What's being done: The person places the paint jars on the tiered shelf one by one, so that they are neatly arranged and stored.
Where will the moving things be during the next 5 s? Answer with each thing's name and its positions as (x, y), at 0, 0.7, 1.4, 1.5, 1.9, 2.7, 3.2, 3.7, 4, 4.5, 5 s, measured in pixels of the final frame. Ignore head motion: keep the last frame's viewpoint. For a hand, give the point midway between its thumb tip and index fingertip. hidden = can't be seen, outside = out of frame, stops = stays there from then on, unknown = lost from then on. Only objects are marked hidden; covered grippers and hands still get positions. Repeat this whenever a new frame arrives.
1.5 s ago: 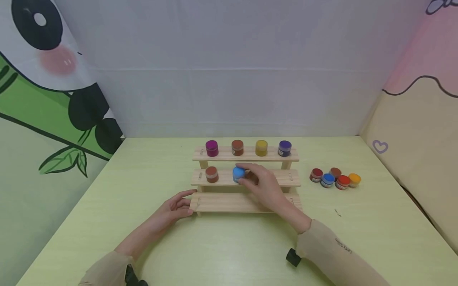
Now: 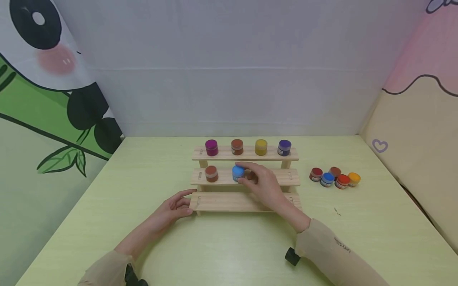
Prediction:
right hand: (231, 172) (231, 172) (233, 171) (234, 172) (243, 171) (271, 170) (289, 169) (303, 168) (310, 169) (316, 171) (318, 175)

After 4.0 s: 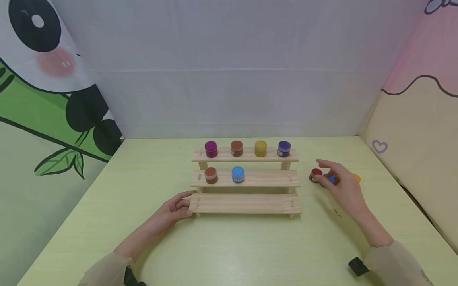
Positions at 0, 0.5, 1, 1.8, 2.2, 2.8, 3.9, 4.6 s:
blue paint jar: (330, 180) (330, 180) (328, 180) (327, 184) (327, 184) (327, 184) (322, 177) (310, 174)
right hand: (310, 170) (317, 172) (318, 176) (318, 183) (317, 183) (317, 183) (313, 177) (302, 174)

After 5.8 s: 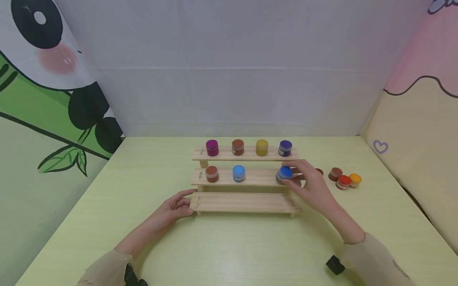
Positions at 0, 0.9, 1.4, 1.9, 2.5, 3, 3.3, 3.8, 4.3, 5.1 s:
blue paint jar: (284, 174) (266, 174) stops
right hand: (276, 173) (258, 172) (258, 172) (259, 173) (259, 172) (259, 172) (259, 172) (260, 173) (268, 176) (289, 174)

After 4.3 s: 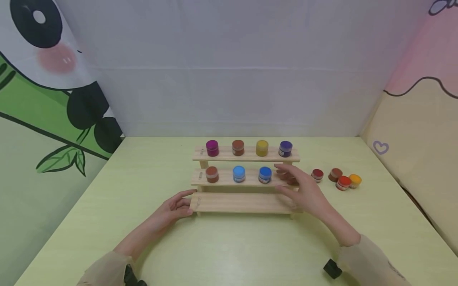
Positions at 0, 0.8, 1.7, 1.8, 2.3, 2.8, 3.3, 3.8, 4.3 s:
right hand: (269, 177) (290, 175) (305, 169) (306, 168) (306, 171) (307, 174) stops

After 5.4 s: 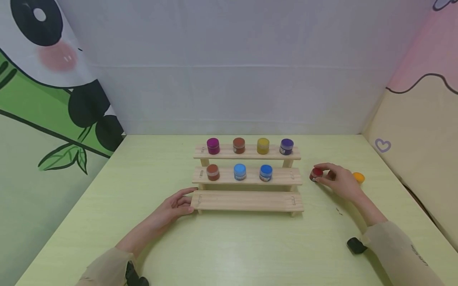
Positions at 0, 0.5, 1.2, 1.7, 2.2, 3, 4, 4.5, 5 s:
dark red paint jar: (316, 174) (316, 174) (315, 174) (314, 171) (316, 166) (310, 167) (295, 171) stops
right hand: (309, 173) (309, 173) (307, 173) (306, 171) (308, 166) (304, 167) (288, 170) (285, 171) (284, 171)

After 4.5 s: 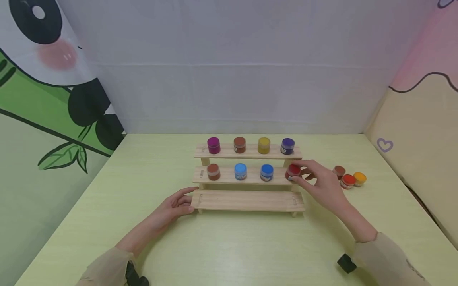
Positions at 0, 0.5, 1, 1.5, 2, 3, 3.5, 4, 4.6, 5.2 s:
right hand: (286, 171) (285, 171) (285, 170) (284, 170) (284, 171) (283, 171) (285, 171) (294, 172) (311, 165) (321, 163)

